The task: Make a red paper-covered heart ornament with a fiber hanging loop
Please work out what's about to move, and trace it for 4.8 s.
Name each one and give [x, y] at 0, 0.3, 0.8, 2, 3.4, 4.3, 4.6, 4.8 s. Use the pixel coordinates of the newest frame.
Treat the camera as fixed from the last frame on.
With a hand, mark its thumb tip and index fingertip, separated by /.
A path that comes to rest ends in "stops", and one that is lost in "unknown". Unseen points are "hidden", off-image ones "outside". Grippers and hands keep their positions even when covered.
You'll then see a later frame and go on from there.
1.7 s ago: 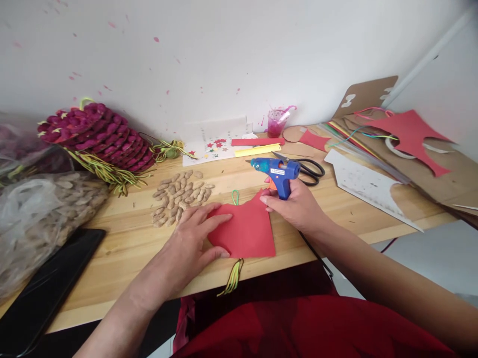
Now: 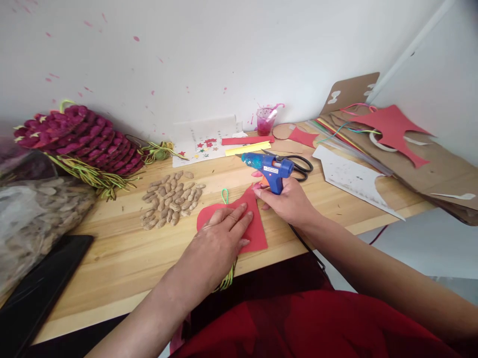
blue hot glue gun: [269, 167] [271, 169] [274, 172] [266, 175] [267, 195] [274, 198] [283, 206] [286, 212]
left hand: [247, 238]/[252, 215] [245, 236]/[250, 211] [245, 232]/[250, 214] [234, 219]/[236, 194] [226, 217]/[235, 220] [223, 213]/[226, 215] [222, 210]/[221, 210] [219, 208]/[217, 207]
right hand: [254, 188]/[253, 179] [254, 189]/[253, 180] [253, 190]/[253, 180] [252, 194]/[249, 185] [266, 205]/[281, 216] [273, 210]/[288, 220] [282, 218]/[294, 228] [287, 225]/[298, 234]

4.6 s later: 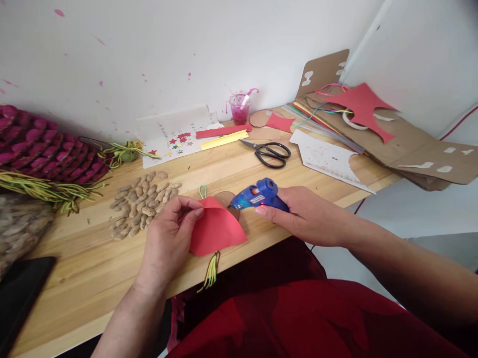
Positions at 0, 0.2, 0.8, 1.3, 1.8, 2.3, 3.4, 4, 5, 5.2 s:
blue hot glue gun: [259, 196] [263, 202] [272, 210] [293, 191] [286, 184] [285, 183] [274, 179] [251, 182] stops
left hand: [199, 209]/[199, 209] [196, 207]/[194, 206] [203, 207]/[199, 205] [225, 225]/[231, 207] [227, 225]/[228, 205] [242, 239]/[246, 213] [214, 197]/[225, 197] [213, 203]/[219, 203] stops
right hand: [257, 208]/[272, 216] [263, 215]/[277, 221] [272, 223]/[287, 232] [292, 203]/[302, 219] [286, 192]/[281, 210] [283, 190]/[278, 206] [274, 182]/[268, 198] [250, 191]/[264, 208] stops

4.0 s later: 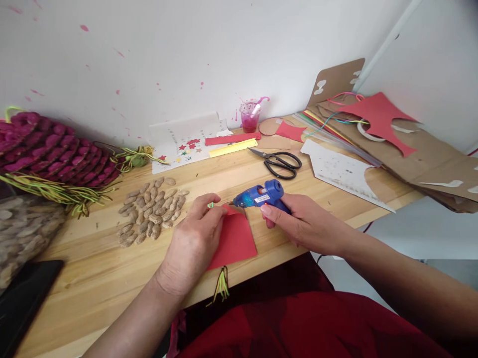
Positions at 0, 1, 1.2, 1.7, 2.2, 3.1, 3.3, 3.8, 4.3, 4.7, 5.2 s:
blue hot glue gun: [261, 196] [258, 196] [258, 196] [261, 195] [267, 195] [273, 198] [275, 200] [277, 202] [276, 201] [279, 206] [283, 214]
right hand: [261, 206]/[274, 223] [260, 205]/[272, 220] [258, 205]/[272, 220] [262, 206]/[275, 220] [266, 205]/[281, 220] [273, 208]/[288, 224] [274, 210]/[290, 225] [276, 212]/[293, 227] [275, 211]/[295, 225] [279, 216]/[300, 230] [283, 224]/[303, 238]

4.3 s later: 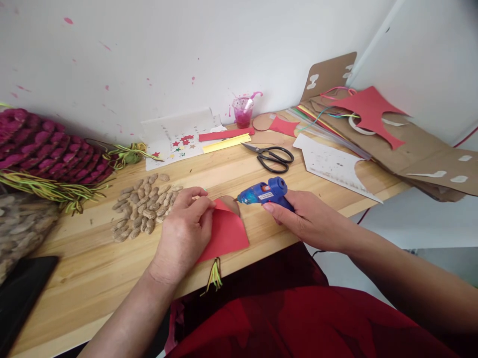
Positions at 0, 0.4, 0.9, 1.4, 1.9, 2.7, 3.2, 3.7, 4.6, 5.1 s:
red paper-covered heart ornament: [221, 230] [220, 230] [220, 231] [220, 230] [220, 230] [222, 227] [213, 225] stops
blue hot glue gun: [266, 193] [270, 198] [274, 206] [275, 212] [276, 217] [297, 195] [297, 190] [295, 189] [293, 183] [294, 184]
left hand: [207, 206]/[214, 209] [208, 205]/[213, 209] [206, 204]/[213, 206] [205, 205]/[213, 207] [205, 206]/[213, 206] [212, 216]/[214, 197] [218, 234]/[233, 216] [218, 234]/[235, 207] [220, 226]/[231, 203] [217, 231]/[235, 203]
right hand: [265, 203]/[285, 217] [269, 208]/[289, 221] [272, 215]/[292, 229] [274, 222]/[291, 233] [274, 228]/[296, 240] [294, 204]/[294, 223] [295, 196]/[286, 211] [293, 196]/[286, 211] [293, 185]/[283, 204] [292, 186]/[284, 205]

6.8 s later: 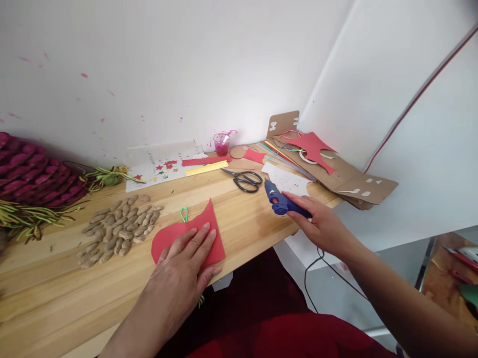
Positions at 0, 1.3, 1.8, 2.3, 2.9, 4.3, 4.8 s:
red paper-covered heart ornament: [190, 238] [193, 244] [189, 240] [170, 210] [163, 194] [175, 204] [179, 214]
blue hot glue gun: [279, 201] [293, 191] stops
black scissors: [243, 179] [243, 179] [243, 179] [238, 177] [236, 181] [228, 204] [235, 211]
left hand: [214, 262]/[215, 232] [178, 243]/[153, 212] [169, 240]/[161, 225] [160, 210]/[158, 199] [154, 190]/[152, 183] [167, 199]/[166, 194] [174, 206]/[173, 203]
right hand: [290, 210]/[281, 193] [213, 222]/[218, 217] [210, 213]/[219, 216] [241, 185]/[241, 182] [230, 190]/[233, 192] [220, 210]/[230, 218] [227, 219]/[248, 222]

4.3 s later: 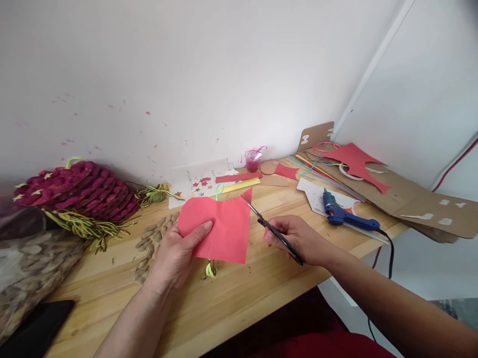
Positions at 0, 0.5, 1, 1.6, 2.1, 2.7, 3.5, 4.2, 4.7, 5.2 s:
red paper-covered heart ornament: [217, 227] [220, 237] [219, 249] [227, 263] [229, 264] [229, 261] [227, 263] [226, 262] [222, 260] [224, 266]
blue hot glue gun: [338, 214] [338, 214] [338, 214] [338, 214] [338, 214] [338, 214] [338, 211] [326, 197] [317, 214] [314, 232]
black scissors: [270, 230] [278, 238] [274, 242] [279, 214] stops
paper sheet, white on one side and red on the other: [325, 201] [325, 201] [325, 201] [325, 201] [325, 201] [325, 201] [325, 201] [284, 217] [271, 243] [275, 245]
small red triangular paper scrap: hidden [257, 211] [259, 239] [259, 239] [259, 237] [262, 238] hidden hidden hidden hidden
left hand: [212, 223]/[207, 215] [217, 230]/[213, 224] [219, 245]/[210, 236] [224, 271]/[194, 238] [229, 283]/[233, 263] [243, 267]/[245, 258] [241, 276]/[248, 278] [235, 283]/[245, 279] [237, 284]/[247, 281] [256, 290]/[267, 296]
right hand: [262, 236]/[271, 244] [269, 246]/[291, 250] [277, 247]/[285, 247] [254, 267]/[246, 240] [264, 242]/[259, 231] [268, 235]/[267, 239] [350, 221]/[342, 201] [315, 207]/[325, 221] [306, 227]/[305, 226] [301, 256]/[298, 246]

